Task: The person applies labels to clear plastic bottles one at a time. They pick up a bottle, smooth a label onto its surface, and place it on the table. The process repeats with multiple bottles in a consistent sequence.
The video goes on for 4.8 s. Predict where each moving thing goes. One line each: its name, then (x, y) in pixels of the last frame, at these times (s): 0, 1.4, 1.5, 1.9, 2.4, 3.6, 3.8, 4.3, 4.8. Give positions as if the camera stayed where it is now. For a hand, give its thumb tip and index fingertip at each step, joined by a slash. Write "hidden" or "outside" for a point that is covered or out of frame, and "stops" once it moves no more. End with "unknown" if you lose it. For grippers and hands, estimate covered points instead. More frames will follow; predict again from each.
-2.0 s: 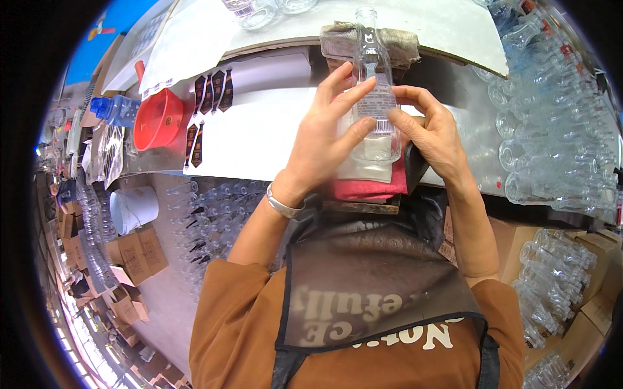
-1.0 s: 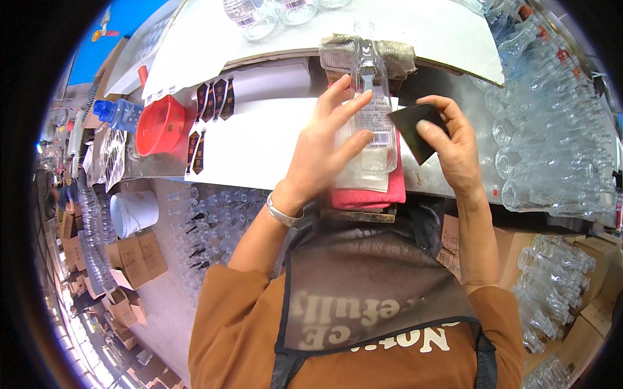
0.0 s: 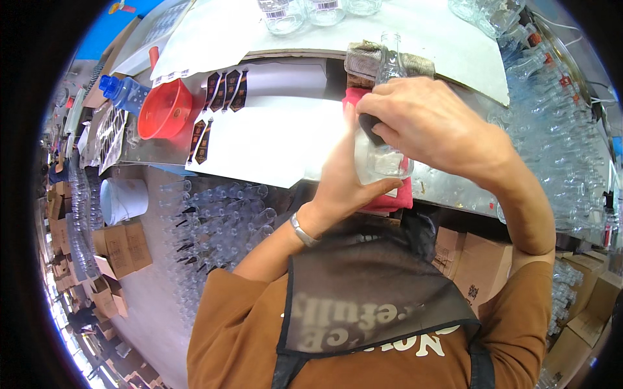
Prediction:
clear bottle: (387, 122) (392, 115) (393, 115) (393, 113) (383, 116) outside stops
clear bottle: hidden hidden hidden hidden hidden outside outside (416, 84) (388, 111)
black squeegee card: (371, 126) (417, 106) (404, 88) (393, 128) (442, 85) outside outside (479, 63) (412, 208)
left hand: (397, 184)/(352, 103) (387, 182)/(361, 117) (389, 181)/(358, 114) (378, 185)/(352, 112) (399, 111)/(365, 75) (361, 139)/(354, 100) (372, 145)/(369, 107) (399, 133)/(382, 68) (383, 144)/(367, 104)
right hand: (387, 102)/(380, 89) (420, 117)/(420, 100) (402, 107)/(402, 96) (408, 129)/(405, 116) (455, 69)/(440, 63) unknown

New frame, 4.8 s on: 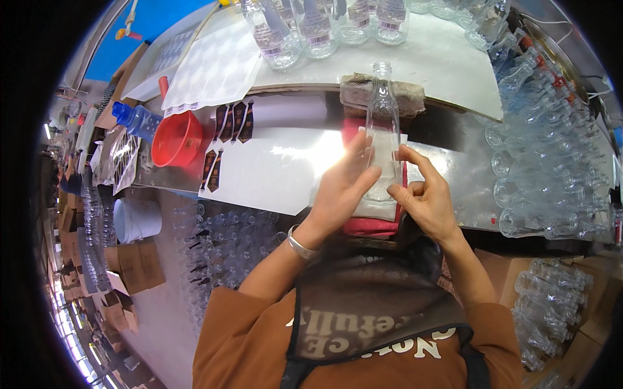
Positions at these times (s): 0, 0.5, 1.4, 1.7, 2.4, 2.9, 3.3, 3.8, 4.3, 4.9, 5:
black squeegee card: (409, 230) (440, 228) (409, 235) (412, 238) (418, 218) (419, 216) (418, 215) (421, 215) (421, 215) (427, 144) (405, 144)
black tie-shaped label: (246, 125) (246, 125) (320, 153) (385, 146) (386, 157) (386, 156) (386, 159) (384, 153) (385, 154) (385, 155) (387, 160)
left hand: (377, 171)/(361, 133) (273, 153)/(248, 137) (329, 152)/(338, 137) (374, 179)/(388, 163) (388, 162)/(389, 121) (388, 157)/(388, 115) (388, 152)/(385, 110) (374, 171)/(360, 129) stops
right hand: (396, 184)/(400, 150) (431, 177)/(427, 164) (389, 208)/(403, 157) (390, 209)/(403, 157) (394, 170)/(397, 146) (393, 170)/(395, 147) (393, 168)/(393, 145) (395, 169)/(392, 145) (396, 167)/(391, 144) (428, 140)/(424, 119) (408, 141)/(401, 116)

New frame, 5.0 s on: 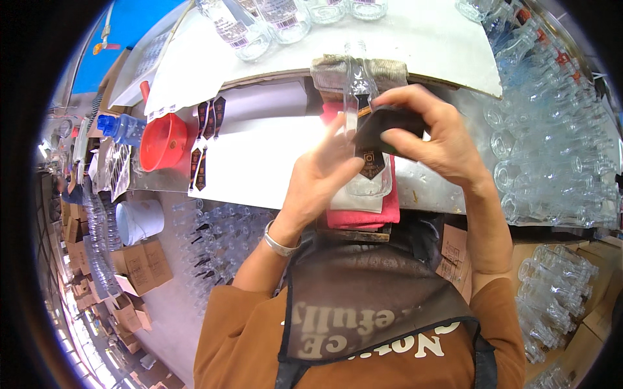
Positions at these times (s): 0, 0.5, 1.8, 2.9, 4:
black squeegee card: (387, 129) (364, 85) (409, 141) (421, 134) (359, 124)
left hand: (359, 163)/(342, 116) (364, 165)/(342, 117) (355, 82)/(363, 98) (353, 79)/(368, 98) (332, 82)/(364, 98)
right hand: (391, 126)/(382, 97) (369, 67)/(353, 48) (377, 82)/(375, 105) (392, 67)/(385, 107) (384, 141)/(364, 131)

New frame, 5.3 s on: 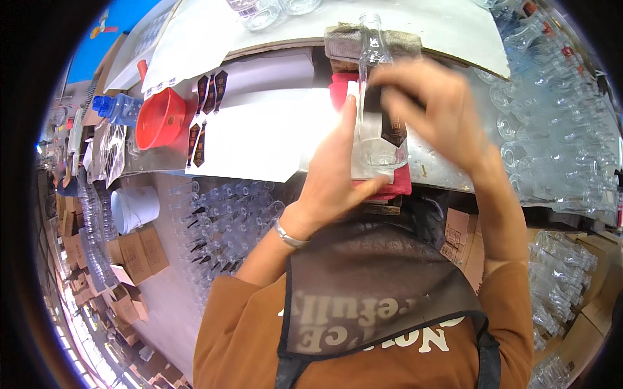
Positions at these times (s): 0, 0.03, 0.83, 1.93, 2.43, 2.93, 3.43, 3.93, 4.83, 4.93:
black squeegee card: (382, 100) (388, 67) (419, 58) (436, 193) (450, 175) (444, 167) (455, 166) (457, 168) stops
black tie-shaped label: (392, 122) (392, 113) (373, 110) hidden (377, 107) stops
white label backing sheet: (187, 49) (187, 49) (187, 49) (187, 49) (187, 49) (186, 32) (175, 40) (185, 32) (152, 42) (141, 46)
left hand: (375, 170)/(347, 97) (376, 169)/(347, 95) (361, 170)/(341, 94) (387, 160)/(351, 94) (218, 69)/(197, 56) (201, 50)/(200, 52) (140, 65)/(144, 64) (166, 65)/(169, 67) (145, 46)/(147, 46) (130, 51)/(132, 49)
right hand: (392, 97)/(380, 78) (398, 87)/(387, 68) (414, 78)/(411, 60) (414, 127)/(399, 122) (434, 128)/(434, 117) (433, 117)/(434, 106) (450, 116)/(448, 105) (452, 117)/(451, 107) (453, 124)/(454, 115) (454, 125)/(455, 115)

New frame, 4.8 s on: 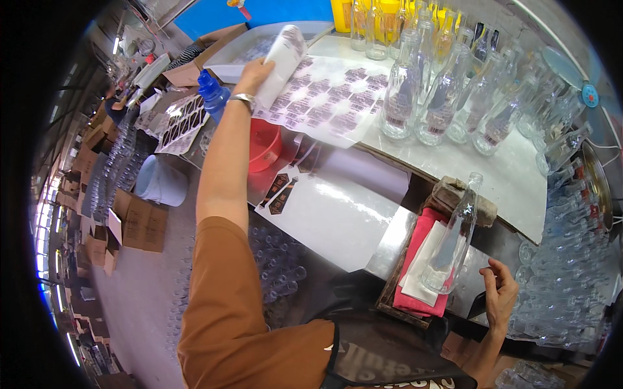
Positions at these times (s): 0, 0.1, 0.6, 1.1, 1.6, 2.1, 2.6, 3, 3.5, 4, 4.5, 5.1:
black squeegee card: (477, 305) (476, 306) (480, 300) (475, 271) (484, 293) (492, 298) (487, 302) (603, 312) (451, 288) (465, 282) (452, 303) (450, 300)
white label backing sheet: (278, 63) (269, 60) (276, 67) (438, 195) (439, 235) (438, 252) (434, 260) hidden hidden hidden hidden hidden
clear printed barcode label: hidden hidden (238, 13) (397, 157) (365, 174) (341, 225) (344, 221) stops
clear printed barcode label: hidden hidden (272, 10) (456, 149) (442, 196) (439, 215) (413, 213) (410, 198) (453, 247) stops
left hand: (274, 63)/(273, 63) (260, 56)/(260, 55) (235, 71)/(243, 57) (362, 241)/(361, 169) (350, 166)/(353, 171) (339, 237)/(345, 214) (402, 201)/(400, 197) (409, 189)/(410, 192) (453, 226)/(453, 229) (451, 264)/(439, 208) (441, 254)/(459, 231) (447, 254)/(462, 227)
right hand: (488, 271)/(491, 263) (489, 272)/(491, 263) (485, 259)/(486, 241) (453, 230)/(439, 215) (461, 259)/(450, 251) (465, 269)/(455, 262) (461, 278)/(453, 272) unknown

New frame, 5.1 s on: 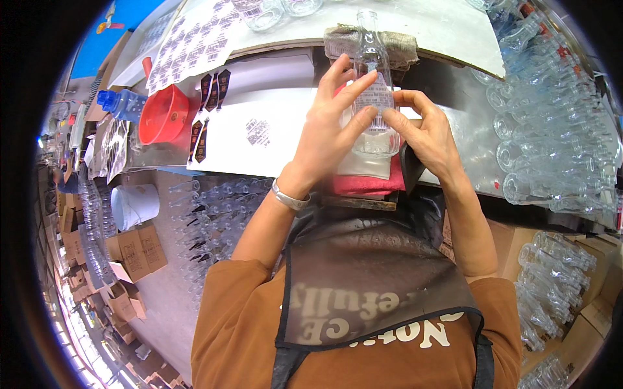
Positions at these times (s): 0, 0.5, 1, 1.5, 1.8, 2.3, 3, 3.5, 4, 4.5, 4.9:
clear bottle: (373, 92) (373, 92) (373, 91) (373, 93) (376, 96) (376, 92) (367, 97) (370, 97) (372, 96) (372, 105) (443, 75)
black squeegee card: (411, 169) (413, 166) (431, 150) (418, 69) (385, 72) (363, 114) (373, 168) (398, 59) (372, 62) (446, 95) (497, 111)
clear printed barcode label: (374, 104) (374, 103) (373, 106) (376, 103) (377, 108) (373, 108) (366, 109) (371, 107) (373, 107) (373, 121) (429, 95)
left hand: (374, 112)/(376, 74) (372, 115)/(372, 75) (373, 117)/(372, 76) (375, 125)/(370, 74) (365, 160)/(339, 85) (372, 157)/(323, 84) (362, 161)/(336, 86) (365, 160)/(336, 88) (368, 163)/(330, 92) (374, 87)/(357, 71) (385, 130)/(363, 74)
right hand: (385, 114)/(392, 98) (388, 113)/(390, 100) (419, 99)/(408, 97) (416, 74)/(413, 53) (394, 60)/(388, 38) (383, 94)/(371, 83) (399, 148)/(389, 135) (399, 78)/(395, 58) (376, 87)/(372, 78) (444, 62)/(424, 62) (453, 19)/(448, 14)

